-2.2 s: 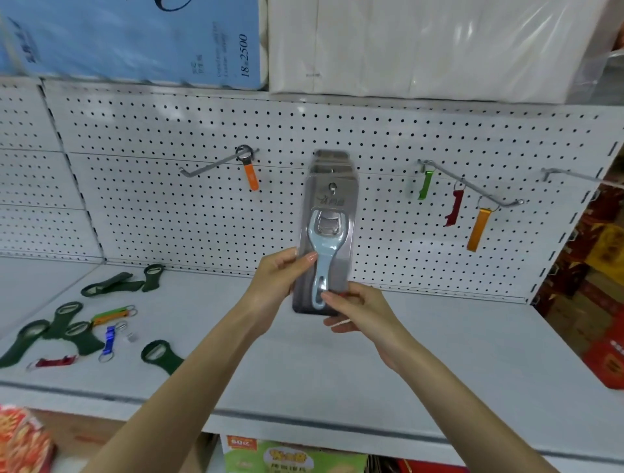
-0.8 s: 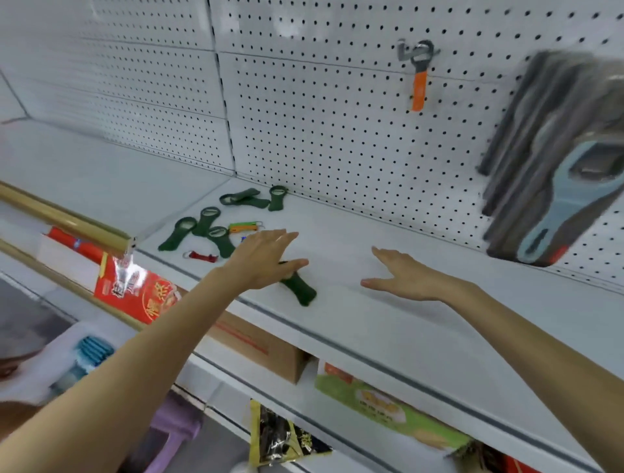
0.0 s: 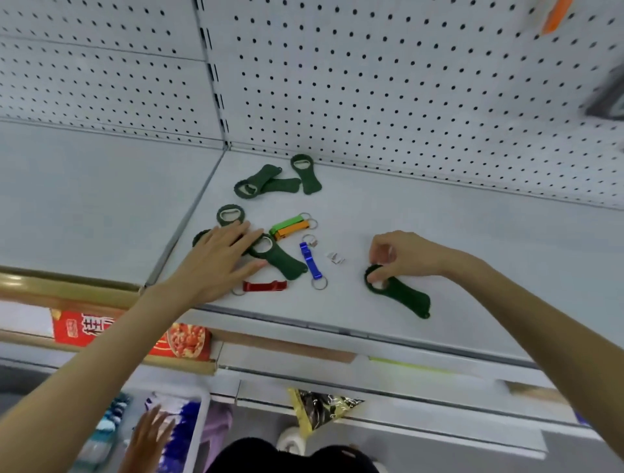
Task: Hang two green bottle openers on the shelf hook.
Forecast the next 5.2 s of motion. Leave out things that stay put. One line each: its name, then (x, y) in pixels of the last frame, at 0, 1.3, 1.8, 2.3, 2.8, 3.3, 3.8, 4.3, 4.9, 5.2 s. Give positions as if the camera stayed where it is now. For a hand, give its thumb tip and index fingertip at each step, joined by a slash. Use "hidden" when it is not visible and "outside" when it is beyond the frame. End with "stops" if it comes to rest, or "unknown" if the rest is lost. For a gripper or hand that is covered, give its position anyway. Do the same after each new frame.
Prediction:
dark green bottle opener: (398, 291) (219, 228) (152, 233) (171, 216) (170, 217) (186, 216) (272, 258) hidden hidden hidden
dark green bottle opener: (256, 181) (256, 181) (256, 181) (256, 182) (255, 188) (264, 197) (365, 254) outside hidden hidden
left hand: (263, 260)/(260, 228) (226, 251)/(233, 247) (165, 255)/(172, 252) (184, 240)/(191, 237) (182, 240)/(190, 238) (197, 235)/(206, 235) (269, 271)/(288, 264) outside unknown
right hand: (365, 280)/(373, 265) (239, 198)/(236, 194) (254, 189)/(258, 178) (246, 192)/(246, 171) (244, 200)/(249, 179) (268, 198)/(273, 193) (389, 247)/(377, 258) unknown

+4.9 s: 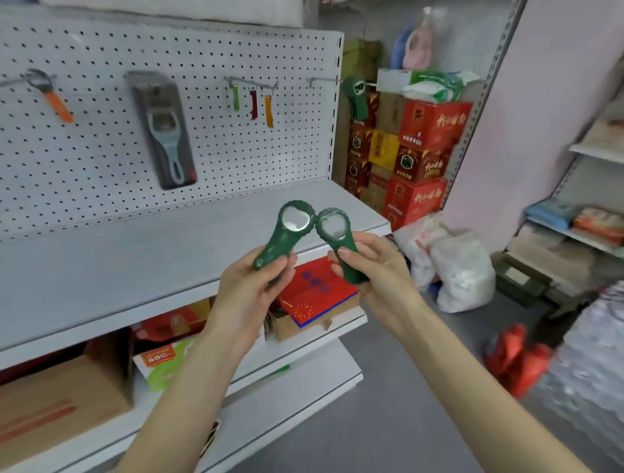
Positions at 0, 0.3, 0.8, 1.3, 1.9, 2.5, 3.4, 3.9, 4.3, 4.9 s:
dark green bottle opener: (285, 234) (338, 168) (386, 117) (385, 102) (367, 104) (353, 105) (341, 103) (342, 101) (363, 103) (394, 97)
dark green bottle opener: (340, 243) (398, 173) (422, 101) (411, 84) (391, 91) (373, 91) (360, 89) (356, 89) (372, 79) (372, 79)
left hand: (285, 261)/(288, 243) (322, 184)/(330, 176) (378, 128)/(378, 126) (385, 109)/(381, 108) (367, 111)/(363, 111) (356, 112)/(349, 114) (343, 109)/(338, 109) (344, 115)/(339, 108) (360, 119)/(361, 120) (388, 115)/(390, 115)
right hand: (340, 250)/(343, 237) (391, 189)/(384, 177) (418, 109)/(415, 110) (402, 94)/(397, 97) (382, 99)/(378, 102) (363, 104)/(359, 110) (349, 102)/(348, 113) (345, 106)/(343, 118) (362, 113)/(356, 125) (387, 106)/(381, 110)

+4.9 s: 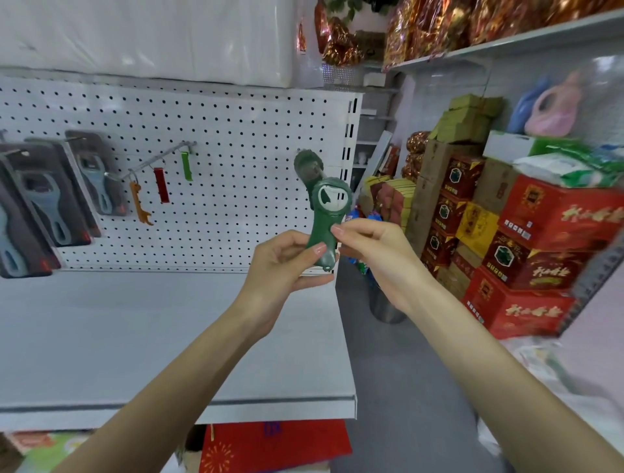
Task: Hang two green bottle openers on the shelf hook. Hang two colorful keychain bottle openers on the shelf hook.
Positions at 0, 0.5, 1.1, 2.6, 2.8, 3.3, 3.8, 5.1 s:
dark green bottle opener: (327, 220) (334, 206) (328, 200) (273, 186) (273, 186) hidden hidden hidden
left hand: (321, 246)/(326, 248) (308, 227)/(316, 233) (296, 180)/(305, 179) outside outside outside outside outside
right hand: (332, 227)/(325, 231) (341, 207)/(334, 214) (329, 212)/(333, 224) (25, 338)/(76, 282) outside outside outside outside

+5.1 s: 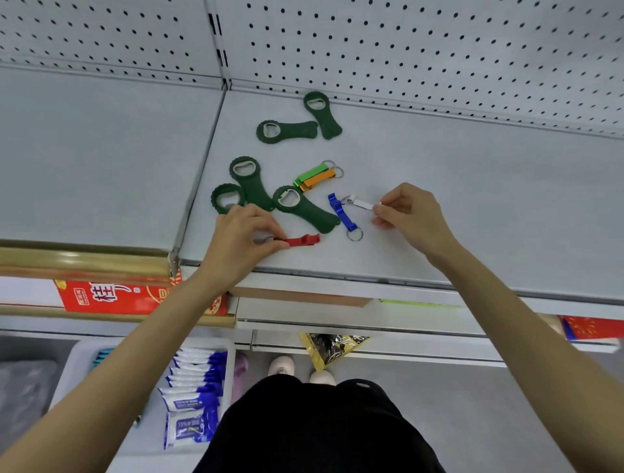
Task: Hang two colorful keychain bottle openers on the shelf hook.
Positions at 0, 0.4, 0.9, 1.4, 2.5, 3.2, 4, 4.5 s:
red keychain bottle opener: (300, 241) (302, 233) (336, 221) (414, 266) outside outside outside outside
silver keychain bottle opener: (363, 204) (363, 206) (394, 219) (477, 268) outside outside outside outside
left hand: (286, 242)/(285, 236) (289, 233)/(285, 232) (325, 225)/(336, 221) (396, 271)/(413, 266) outside outside outside outside
right hand: (376, 207)/(383, 207) (377, 209)/(375, 205) (399, 226)/(400, 223) (471, 271)/(466, 260) outside outside outside outside

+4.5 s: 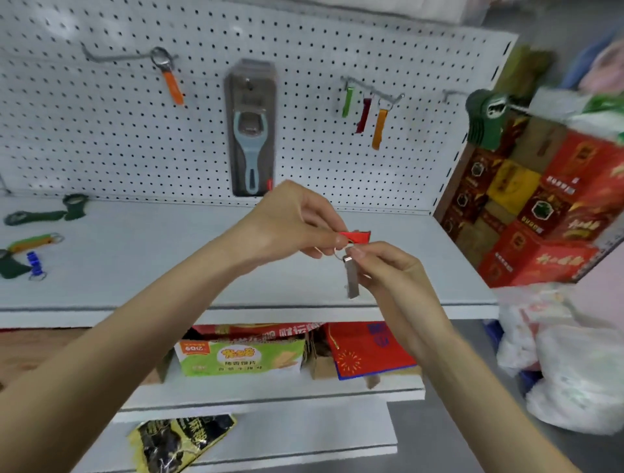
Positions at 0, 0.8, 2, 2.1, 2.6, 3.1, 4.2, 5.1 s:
red keychain bottle opener: (355, 237) (402, 132) (359, 131) (361, 132) (383, 132) (401, 140) (396, 126) (383, 125)
silver keychain bottle opener: (351, 276) (375, 187) (385, 132) stops
left hand: (341, 242)/(341, 237) (387, 135)/(386, 132) (364, 116)/(361, 104) (365, 116)/(363, 104) (385, 118)/(387, 102) (407, 129)/(407, 113) (388, 107)/(391, 110) (372, 109)/(373, 115)
right hand: (354, 251)/(344, 256) (389, 147)/(387, 152) (398, 106)/(394, 104) (399, 106)/(395, 105) (410, 118)/(408, 116) (405, 109)/(407, 117) (400, 102)/(400, 107) (391, 111)/(393, 111)

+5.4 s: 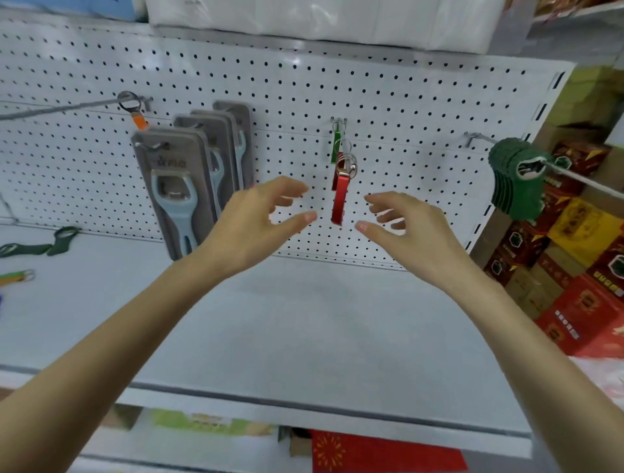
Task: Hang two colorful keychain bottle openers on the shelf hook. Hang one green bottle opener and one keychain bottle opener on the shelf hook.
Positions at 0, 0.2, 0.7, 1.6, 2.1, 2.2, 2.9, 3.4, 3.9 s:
light green keychain bottle opener: (10, 275) (10, 275) (10, 275) (10, 275) (10, 275) (5, 280) (6, 283) (4, 283) outside
orange keychain bottle opener: (12, 280) (12, 280) (12, 280) (12, 280) (12, 280) (12, 280) outside outside outside
left hand: (316, 212)/(308, 191) (289, 274)/(281, 227) (161, 328)/(157, 279) outside outside outside outside outside outside
right hand: (356, 220)/(363, 199) (340, 272)/(351, 230) (210, 336)/(219, 283) outside/(13, 277) outside/(11, 269) outside/(12, 268) outside/(8, 277) outside/(1, 283) outside

